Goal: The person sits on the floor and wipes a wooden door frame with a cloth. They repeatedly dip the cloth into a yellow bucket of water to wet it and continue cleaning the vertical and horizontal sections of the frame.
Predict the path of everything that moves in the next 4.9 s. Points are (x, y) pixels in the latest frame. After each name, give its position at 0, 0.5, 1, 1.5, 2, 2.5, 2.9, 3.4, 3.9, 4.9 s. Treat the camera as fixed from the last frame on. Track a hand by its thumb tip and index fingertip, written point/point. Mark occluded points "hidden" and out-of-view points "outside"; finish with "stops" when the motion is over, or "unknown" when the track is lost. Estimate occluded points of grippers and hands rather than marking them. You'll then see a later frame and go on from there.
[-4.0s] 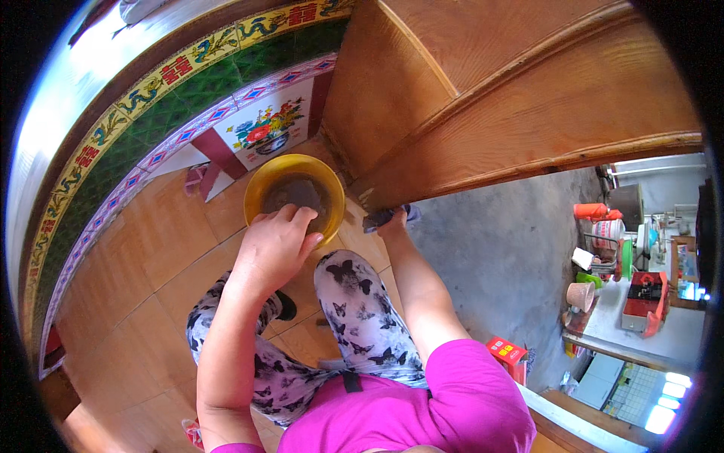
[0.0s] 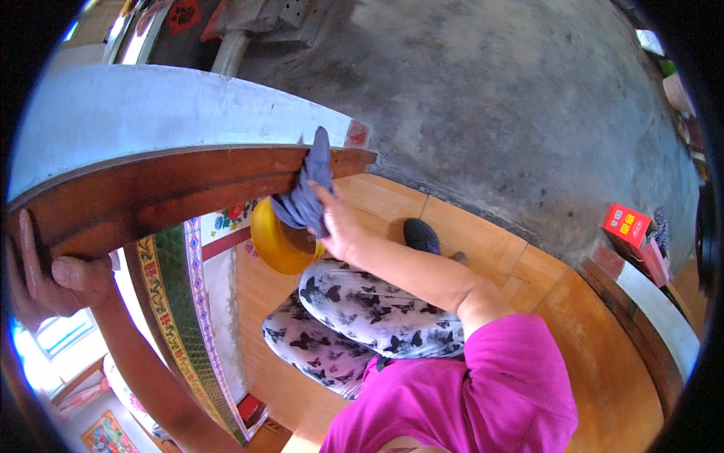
blue-purple cleaning cloth: (305, 195) (380, 164) (332, 179) (353, 181) (357, 175) (310, 183) (275, 189) (328, 165) (322, 143) (225, 90)
right hand: (325, 174)/(318, 176) (371, 162)/(375, 158) (329, 170)/(337, 172) (365, 162)/(355, 160) (356, 161)/(341, 164) (311, 158)/(298, 171) (279, 158)/(265, 183) (317, 163)/(313, 164) (303, 141)/(307, 139) (219, 135)/(216, 104)

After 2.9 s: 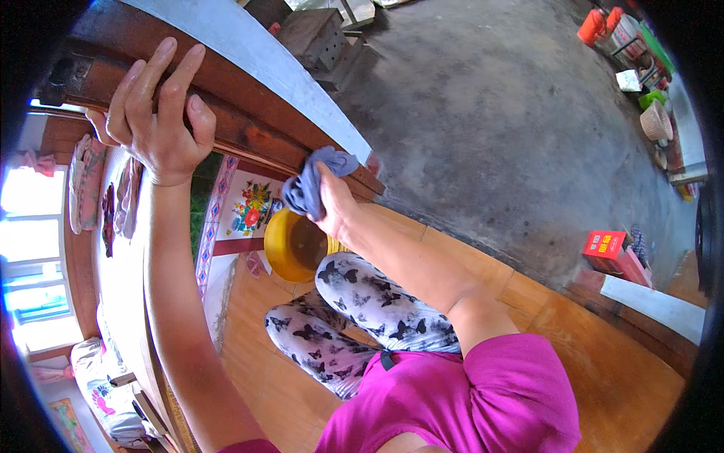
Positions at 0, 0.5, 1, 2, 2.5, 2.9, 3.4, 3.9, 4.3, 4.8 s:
blue-purple cleaning cloth: (313, 181) (350, 180) (353, 156) (334, 79) (369, 166) (345, 125) (338, 99) (342, 165) (297, 95) (334, 147)
left hand: (192, 87)/(203, 51) (205, 81)/(212, 44) (254, 230)/(253, 215) (253, 242)/(250, 234) (256, 240)/(253, 233) (256, 243)/(254, 237) stops
right hand: (321, 158)/(308, 173) (343, 176)/(338, 178) (339, 152)/(341, 152) (310, 110)/(322, 87) (368, 174)/(378, 156) (330, 137)/(345, 119) (326, 118)/(345, 93) (344, 158)/(347, 152) (286, 110)/(297, 78) (343, 148)/(338, 136)

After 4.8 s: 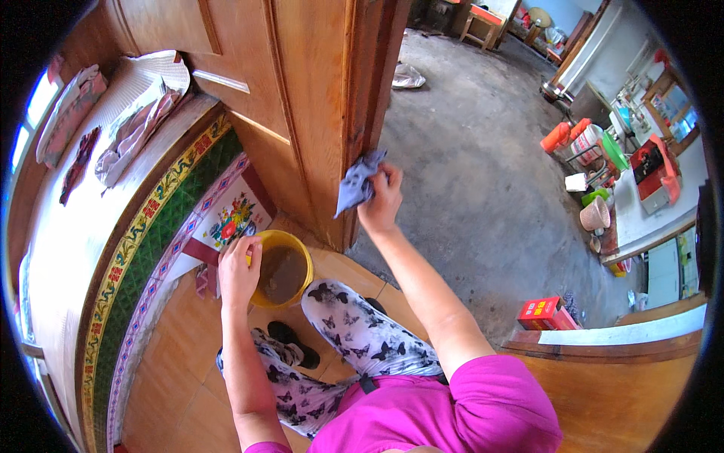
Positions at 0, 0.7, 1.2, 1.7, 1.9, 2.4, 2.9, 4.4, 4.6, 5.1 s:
blue-purple cleaning cloth: (359, 181) (383, 18) (363, 145) (386, 34) (374, 96) (382, 62) (392, 44) (366, 136) outside (364, 157)
right hand: (363, 185)/(366, 172) (392, 31)/outside (371, 155)/(377, 133) (387, 45)/(406, 20) (387, 99)/(390, 70) (407, 70)/(390, 45) (405, 49)/(395, 35) (388, 125)/(387, 106) outside (372, 148)/(382, 138)

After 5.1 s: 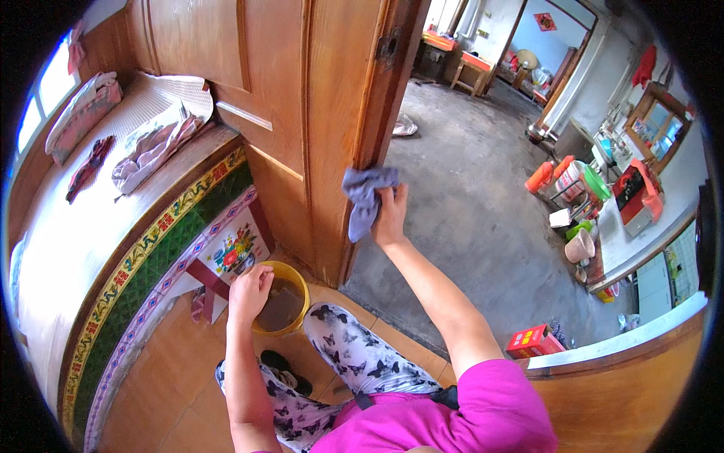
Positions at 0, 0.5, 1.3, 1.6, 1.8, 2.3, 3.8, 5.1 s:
blue-purple cleaning cloth: (365, 195) hidden hidden outside (405, 46) (418, 146) (398, 125) (404, 102)
right hand: (373, 188)/(382, 180) outside unknown

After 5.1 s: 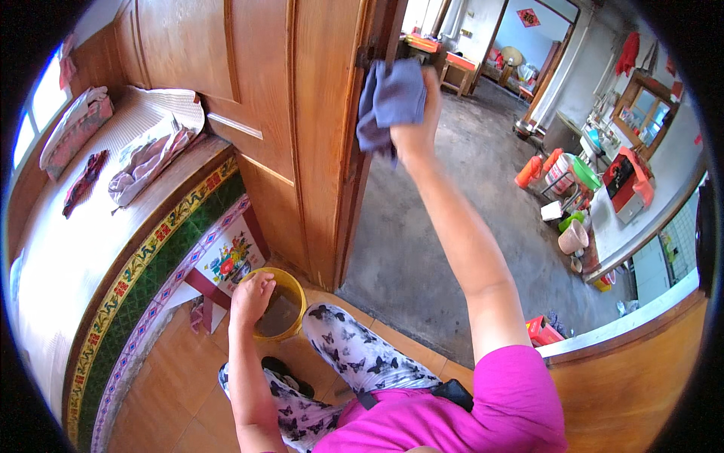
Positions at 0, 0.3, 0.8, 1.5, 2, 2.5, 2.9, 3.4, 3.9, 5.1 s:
blue-purple cleaning cloth: (390, 104) (372, 127) (395, 176) (393, 29) (375, 114) (419, 34) (385, 104) (395, 55) (372, 226) (365, 203)
right hand: (386, 85)/(400, 84) (372, 116)/(386, 111) (408, 139)/(405, 129) outside (384, 125)/(390, 97) outside (377, 123)/(389, 106) (387, 43)/(404, 36) (371, 215)/(386, 203) (377, 210)/(383, 191)

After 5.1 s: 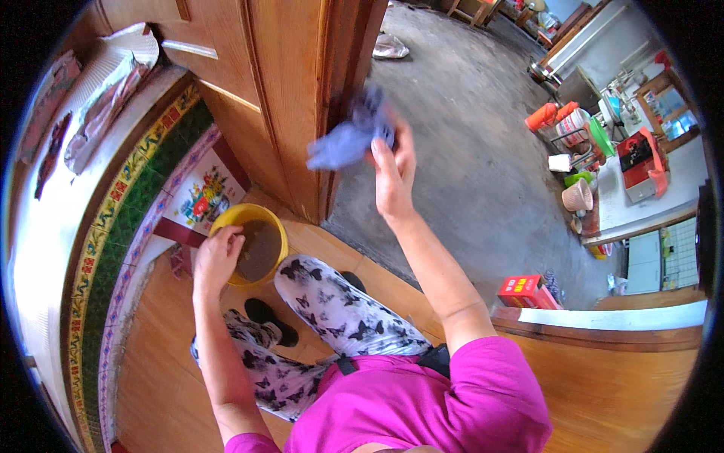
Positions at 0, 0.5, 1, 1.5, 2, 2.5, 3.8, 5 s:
blue-purple cleaning cloth: (353, 134) (336, 186) (333, 208) (350, 70) (332, 172) (328, 135) (341, 36) (317, 180)
right hand: (369, 145)/(379, 119) (332, 193)/(338, 179) (333, 199)/(337, 194) (359, 49)/(394, 17) (339, 163)/(348, 154) (349, 118)/(359, 103) outside (335, 166)/(342, 157)

